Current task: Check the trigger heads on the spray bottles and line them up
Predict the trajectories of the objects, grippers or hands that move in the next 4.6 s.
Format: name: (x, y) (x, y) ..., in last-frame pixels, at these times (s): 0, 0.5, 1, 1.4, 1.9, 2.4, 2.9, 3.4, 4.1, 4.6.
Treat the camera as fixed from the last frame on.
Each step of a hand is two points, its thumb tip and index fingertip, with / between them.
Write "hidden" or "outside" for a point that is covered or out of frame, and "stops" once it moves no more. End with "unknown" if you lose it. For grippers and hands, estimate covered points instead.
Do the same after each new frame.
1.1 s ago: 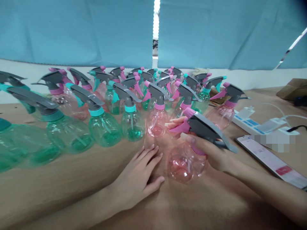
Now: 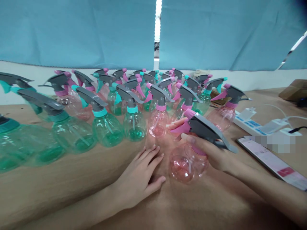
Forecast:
pink spray bottle with grey trigger head: (191, 153) (192, 155) (195, 161) (197, 157) (222, 133) (206, 113) (208, 110) stops
pink spray bottle with grey trigger head: (226, 112) (226, 112) (226, 112) (226, 112) (226, 112) (226, 112) (226, 112) (223, 109) (223, 152) (177, 171)
left hand: (165, 179)/(164, 156) (165, 179)/(165, 156) (165, 179)/(163, 156) (167, 174)/(166, 156) (188, 167)/(186, 152) (198, 164)/(197, 149) (202, 161)/(202, 147) (207, 166)/(215, 158) (218, 192)/(205, 143) (176, 197)/(173, 158)
right hand: (183, 136)/(184, 135) (184, 134)/(186, 142) (184, 144)/(189, 146) (195, 174)/(196, 146) (223, 145)/(222, 128) (206, 117)/(208, 107) (221, 114)/(220, 109) (220, 108)/(225, 103) (221, 164)/(217, 152) (166, 201)/(171, 163)

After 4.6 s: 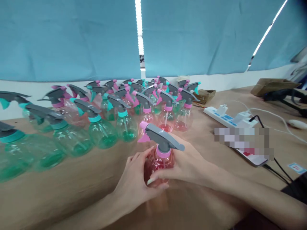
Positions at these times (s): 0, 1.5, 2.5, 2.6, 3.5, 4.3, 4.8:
pink spray bottle with grey trigger head: (162, 160) (152, 143) (153, 142) (154, 143) (157, 143) (154, 142) (153, 141)
left hand: (162, 181)/(158, 150) (145, 172)/(144, 150) stops
right hand: (149, 178)/(154, 153) (149, 133)/(147, 142) (151, 133)/(144, 129) (151, 133)/(144, 135) (153, 134)/(146, 131) (149, 133)/(147, 140) (147, 131)/(142, 137)

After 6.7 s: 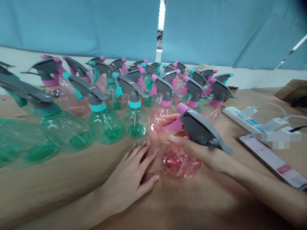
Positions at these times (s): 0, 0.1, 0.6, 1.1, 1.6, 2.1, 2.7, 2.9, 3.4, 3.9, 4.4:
pink spray bottle with grey trigger head: (185, 149) (185, 150) (184, 151) (185, 150) (185, 150) (188, 154) (188, 156) (189, 156) (204, 166) (227, 156) (228, 154)
left hand: (157, 176)/(157, 152) (157, 176)/(157, 152) (157, 176)/(157, 153) (157, 175)/(157, 152) (157, 174)/(157, 152) (158, 174)/(157, 152) (159, 171)/(157, 154) (159, 172)/(156, 155) (167, 177)/(164, 154) (185, 175)/(182, 150) (186, 172)/(184, 150)
right hand: (168, 138)/(164, 137) (167, 140)/(167, 137) (167, 143)/(168, 142) (178, 144)/(181, 142) (178, 146)/(178, 146) (183, 146)/(190, 150) (181, 145)/(174, 140) (183, 145)/(169, 131) (196, 153)/(189, 149) (220, 146)/(208, 135) (225, 146)/(210, 132)

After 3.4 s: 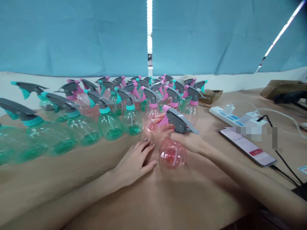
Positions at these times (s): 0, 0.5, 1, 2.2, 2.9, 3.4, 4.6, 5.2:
pink spray bottle with grey trigger head: (174, 142) (188, 134) (190, 133) (191, 132) (192, 134) (191, 131) stops
left hand: (156, 161)/(155, 146) (171, 160)/(170, 142) (172, 158)/(171, 142) (171, 157)/(171, 143) (170, 157)/(170, 143) unknown
right hand: (169, 134)/(164, 132) (185, 130)/(177, 123) (189, 129)/(179, 122) (187, 127)/(191, 131) (189, 131)/(187, 132) (184, 127)/(188, 132) (183, 130)/(175, 118) (192, 130)/(197, 130)

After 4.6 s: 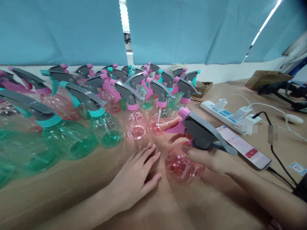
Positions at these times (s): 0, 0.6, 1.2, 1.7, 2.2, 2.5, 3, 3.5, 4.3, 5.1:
pink spray bottle with grey trigger head: (188, 154) (188, 153) (189, 153) (188, 153) (186, 153) (199, 146) (208, 111) (201, 105) (200, 113) (200, 113)
left hand: (159, 175)/(160, 154) (159, 176)/(160, 155) (159, 175)/(160, 154) (159, 174)/(160, 155) (160, 172)/(159, 155) (166, 171)/(166, 153) (187, 161)/(186, 147) (189, 154)/(188, 142) (177, 158)/(178, 145) outside
right hand: (176, 149)/(163, 131) (188, 148)/(196, 151) (186, 146)/(184, 144) (171, 144)/(175, 148) (178, 166)/(180, 145) (197, 156)/(200, 140) (206, 114)/(208, 110) (200, 107)/(200, 101) (183, 169)/(183, 146) outside

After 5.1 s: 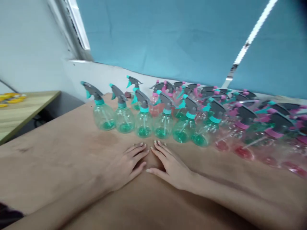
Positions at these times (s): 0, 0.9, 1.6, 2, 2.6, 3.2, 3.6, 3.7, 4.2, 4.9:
green spray bottle with grey trigger head: (102, 111) (100, 114) (85, 125) (98, 145) (211, 173) (244, 172) (252, 160) (252, 157) (255, 156) (257, 153)
left hand: (145, 163)/(151, 152) (111, 118)/(102, 107) (100, 129)/(91, 118) (113, 151)/(105, 131) (217, 195)/(201, 155) (246, 207)/(227, 154) (213, 185)/(214, 153) (209, 184)/(212, 155) (208, 182)/(212, 156) (209, 179)/(209, 157)
right hand: (148, 172)/(152, 148) (97, 164)/(103, 145) (104, 166)/(107, 145) (129, 173)/(127, 158) (200, 168)/(194, 140) (233, 151)/(226, 145) (237, 143)/(229, 140) (239, 142)/(228, 139) (245, 141)/(250, 151) (247, 143)/(232, 145)

